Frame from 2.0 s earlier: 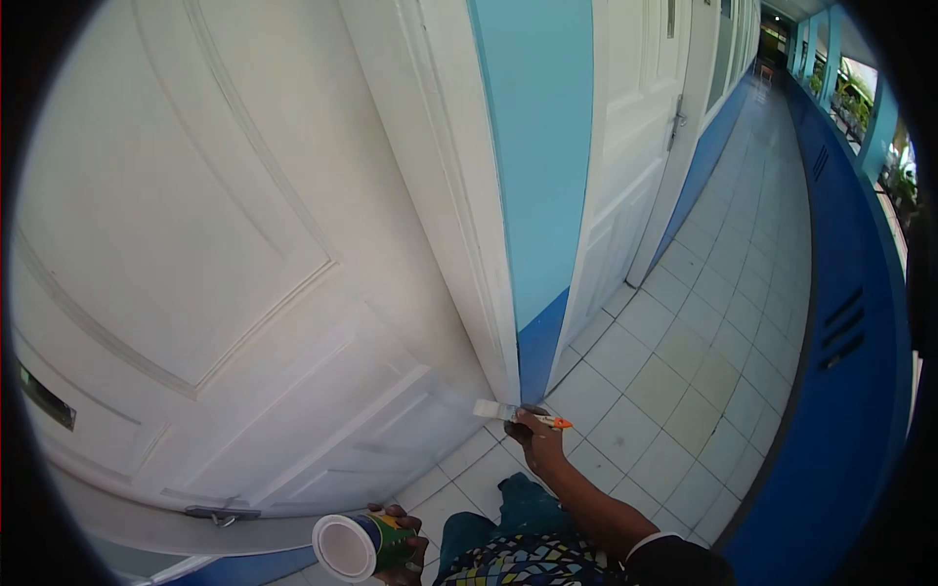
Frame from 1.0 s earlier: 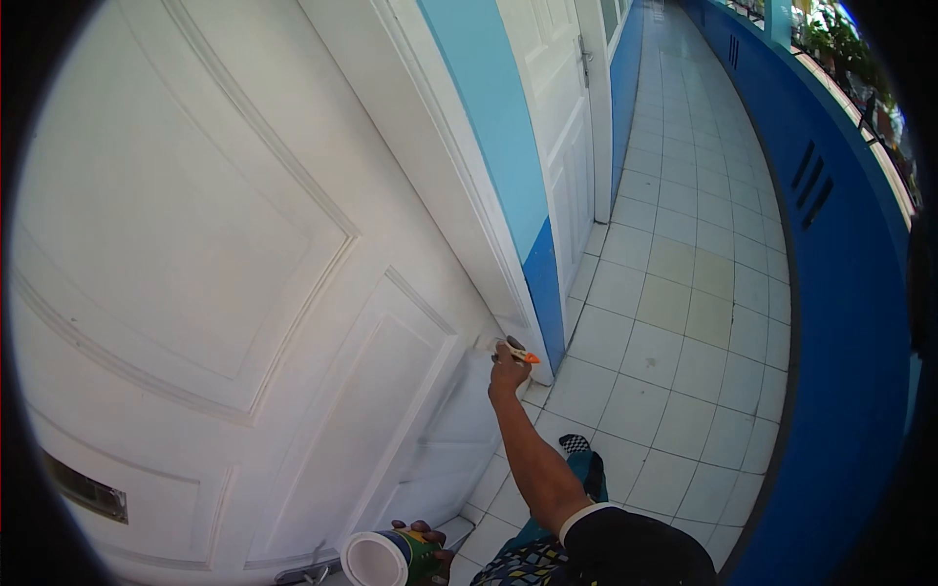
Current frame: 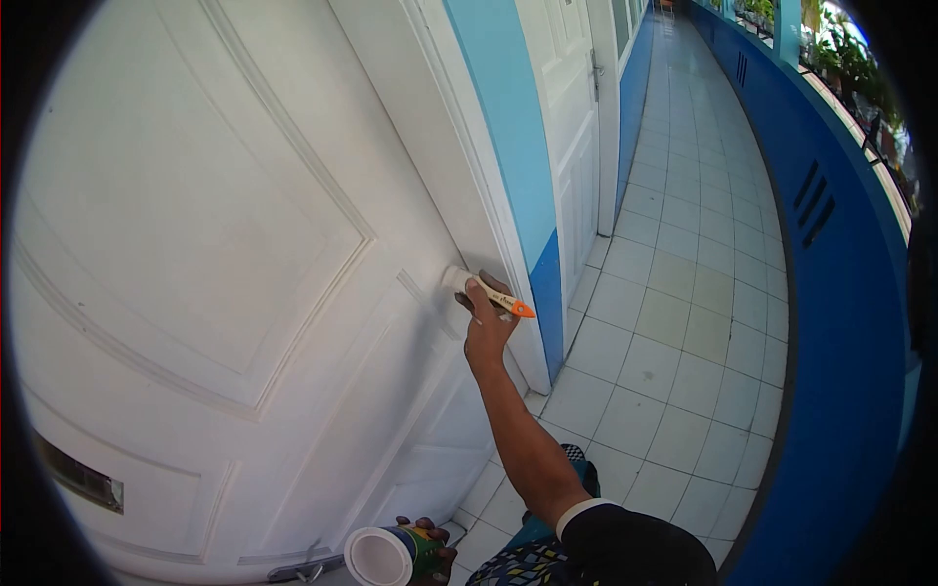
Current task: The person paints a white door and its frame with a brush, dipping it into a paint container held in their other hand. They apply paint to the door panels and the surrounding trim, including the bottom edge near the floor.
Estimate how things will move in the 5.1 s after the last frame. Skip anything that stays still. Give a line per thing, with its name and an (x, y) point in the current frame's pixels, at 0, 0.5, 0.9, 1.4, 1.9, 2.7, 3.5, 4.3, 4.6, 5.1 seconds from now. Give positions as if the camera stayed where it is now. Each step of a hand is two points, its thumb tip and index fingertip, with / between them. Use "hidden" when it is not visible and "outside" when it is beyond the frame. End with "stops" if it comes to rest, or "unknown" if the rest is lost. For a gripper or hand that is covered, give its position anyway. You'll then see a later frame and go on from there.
paintbrush with orange-tipped handle: (485, 292) (512, 337) (479, 306) (458, 279) (487, 329) (453, 283) (464, 255) (461, 215) (485, 286) (478, 270)
green paint can with white rim: (393, 555) (393, 551) (389, 548) (389, 547) (385, 548) (392, 536) (401, 517) (401, 525) (402, 523) (411, 517)
left hand: (379, 546)/(402, 521) (379, 539)/(402, 515) (377, 538)/(400, 513) (372, 541)/(395, 514) (371, 543)/(394, 514) (372, 535)/(397, 504) (378, 514)/(406, 486) (379, 526)/(408, 493) (383, 521)/(410, 492) (386, 520)/(416, 485)
right hand: (476, 284)/(482, 275) (497, 325)/(504, 321) (476, 302)/(479, 297) (436, 274)/(447, 262) (479, 320)/(487, 314) (447, 276)/(457, 270) (457, 245)/(463, 244) (451, 211)/(457, 209) (480, 278)/(484, 277) (464, 265)/(471, 262)

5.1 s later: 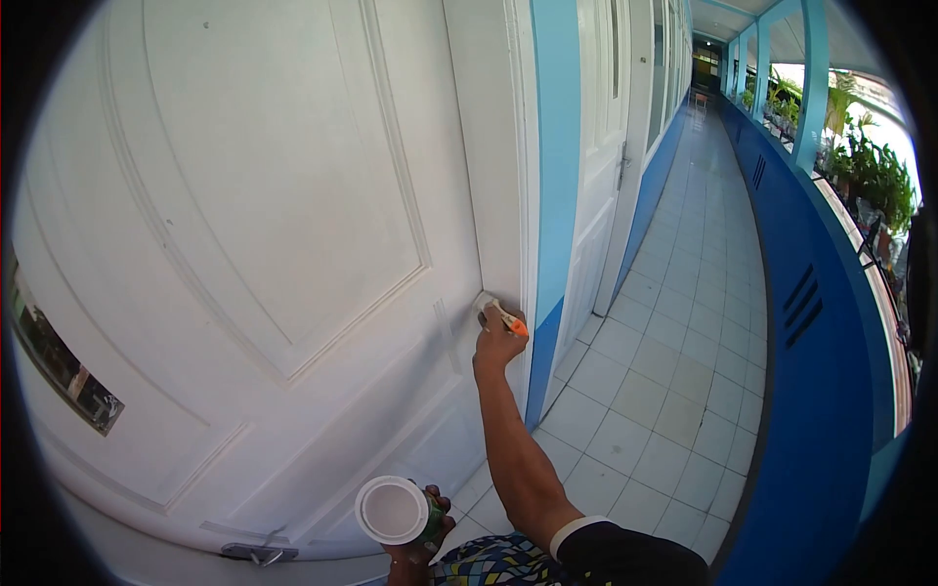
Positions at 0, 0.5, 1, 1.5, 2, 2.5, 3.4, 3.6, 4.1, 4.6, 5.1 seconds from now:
paintbrush with orange-tipped handle: (501, 314) (502, 343) (496, 268) (508, 357) (507, 310) (513, 344) (440, 432) (447, 421) (499, 388) (530, 352) (503, 381)
green paint can with white rim: (399, 513) (395, 509) (388, 516) (394, 514) (396, 518) (407, 499) (444, 466) (451, 461) (468, 454) (470, 457) (477, 470)
left hand: (374, 511)/(409, 484) (370, 507)/(410, 484) (366, 514)/(399, 491) (368, 512)/(409, 489) (375, 515)/(407, 492) (374, 492)/(412, 474) (404, 464)/(439, 440) (406, 460)/(442, 435) (426, 454)/(455, 436) (440, 458)/(465, 440) (461, 479)/(476, 461)
right hand: (492, 307)/(496, 306) (492, 337)/(497, 333) (483, 261)/(489, 261) (504, 347)/(509, 350) (507, 313)/(509, 311) (513, 349)/(515, 343) (440, 451)/(435, 435) (448, 439)/(444, 424) (489, 400)/(496, 393) (530, 351)/(535, 351) (496, 380)/(505, 383)

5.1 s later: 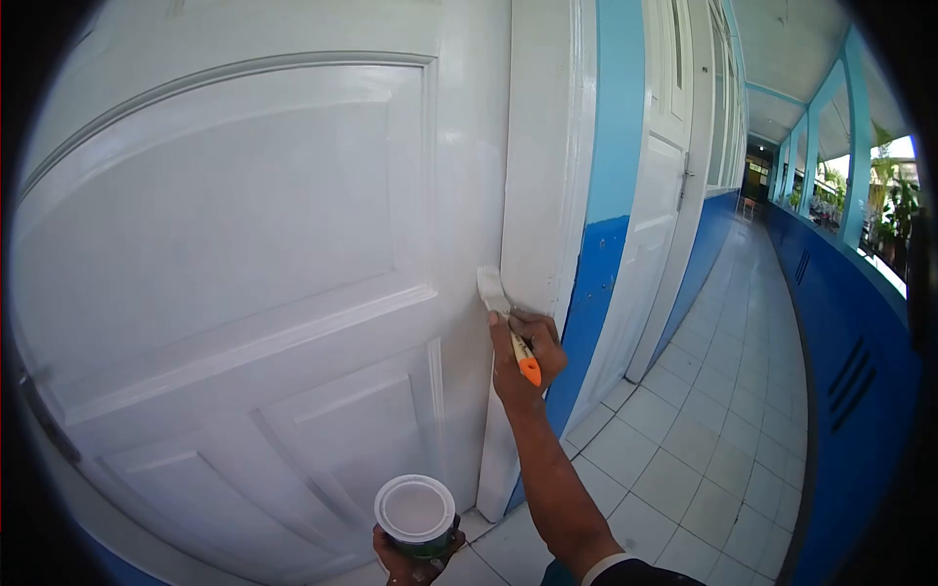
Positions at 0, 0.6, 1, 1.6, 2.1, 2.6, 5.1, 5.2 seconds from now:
paintbrush with orange-tipped handle: (509, 325) (537, 149) (530, 130) (506, 437) (557, 74) (498, 428) (520, 57) (514, 156)
green paint can with white rim: (416, 516) (409, 528) (405, 526) (420, 529) (420, 524) (424, 529) (405, 493) (394, 504)
left hand: (381, 520)/(421, 501) (382, 536)/(418, 517) (378, 535)/(413, 514) (391, 541)/(418, 518) (391, 537)/(416, 513) (394, 544)/(424, 518) (372, 506)/(402, 498) (362, 512)/(393, 502)
right hand: (494, 319)/(510, 330) (509, 155)/(529, 166) (517, 129)/(531, 135) (494, 435)/(504, 431) (540, 74)/(546, 88) (490, 427)/(498, 425) (503, 53)/(513, 53) (502, 153)/(506, 158)

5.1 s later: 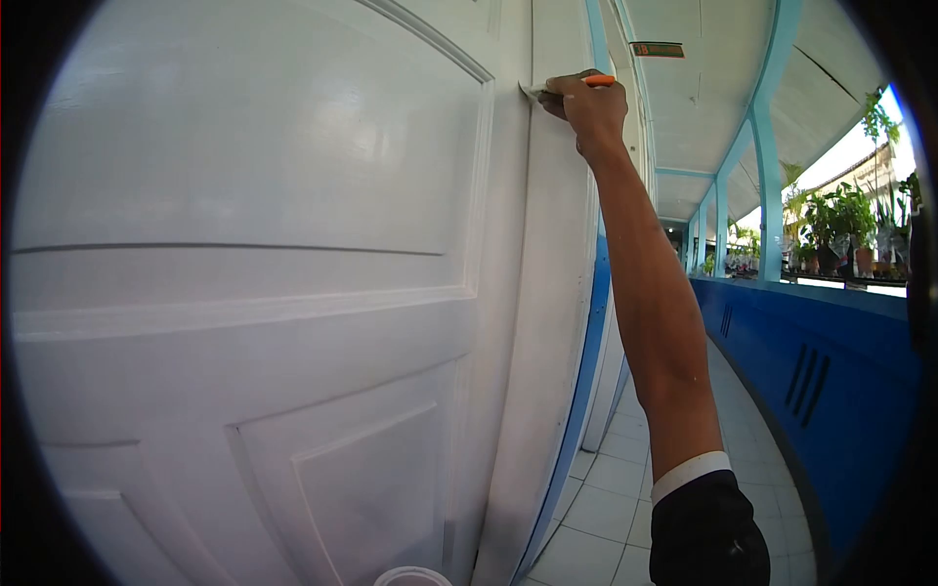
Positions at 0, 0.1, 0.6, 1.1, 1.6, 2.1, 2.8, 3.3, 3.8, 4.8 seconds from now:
paintbrush with orange-tipped handle: (564, 88) (562, 156) (512, 508) (515, 560) (522, 498) (522, 578) outside (534, 583) (566, 547) outside
green paint can with white rim: (412, 579) outside outside outside outside outside outside outside outside outside
left hand: outside/(408, 585) outside outside outside outside outside outside outside outside outside
right hand: (553, 83)/(558, 85) (554, 153)/(553, 160) (502, 508)/(511, 507) (502, 559)/(508, 553) (514, 500)/(522, 499) (508, 580)/(510, 579) outside outside/(522, 580) (568, 541)/(557, 531) outside

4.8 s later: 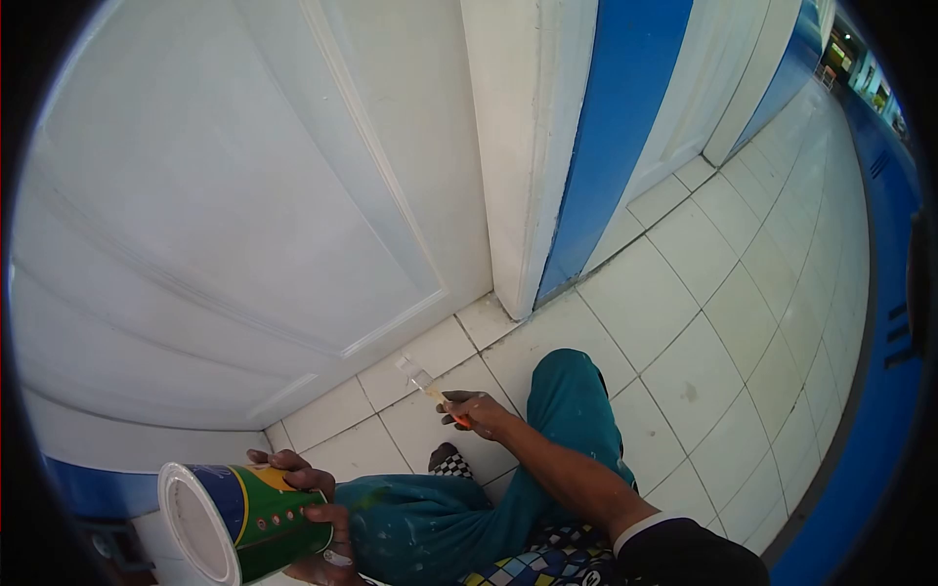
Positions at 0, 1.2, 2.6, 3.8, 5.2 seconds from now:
paintbrush with orange-tipped handle: (435, 393) (491, 317) (436, 360) (418, 354) (387, 390)
left hand: (238, 504)/(248, 451) (252, 488)/(256, 448) unknown
right hand: (445, 406)/(441, 400) (478, 333)/(490, 313) (441, 374)/(440, 352) (429, 366)/(422, 354) (381, 401)/(382, 387)

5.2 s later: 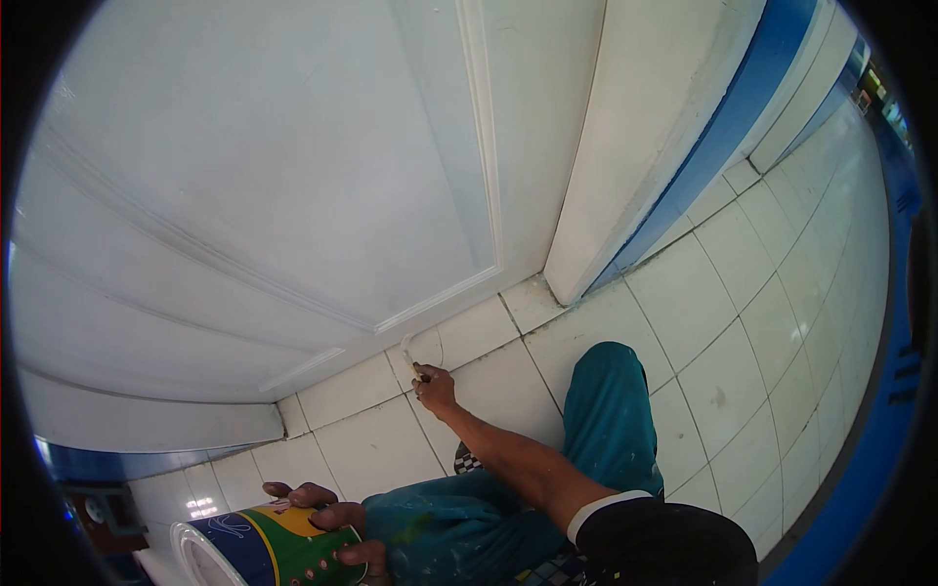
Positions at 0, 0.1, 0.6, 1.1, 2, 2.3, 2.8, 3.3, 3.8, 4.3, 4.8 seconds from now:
paintbrush with orange-tipped handle: (418, 369) (421, 371) (525, 313) (426, 354) (533, 313) (424, 348) (437, 339) (535, 323) (422, 456) (385, 447) (407, 399)
green paint can with white rim: hidden hidden hidden (266, 558) (259, 567) (257, 563) (259, 554) (248, 516) (337, 438) (418, 402) (442, 404)
right hand: (411, 381)/(412, 366) (417, 385)/(415, 369) (525, 328)/(527, 312) (412, 368)/(417, 357) (513, 331)/(524, 313) (408, 355)/(413, 345) (442, 351)/(441, 338) (556, 340)/(548, 319) (548, 458)/(430, 442) (386, 462)/(357, 437) (405, 415)/(399, 397)

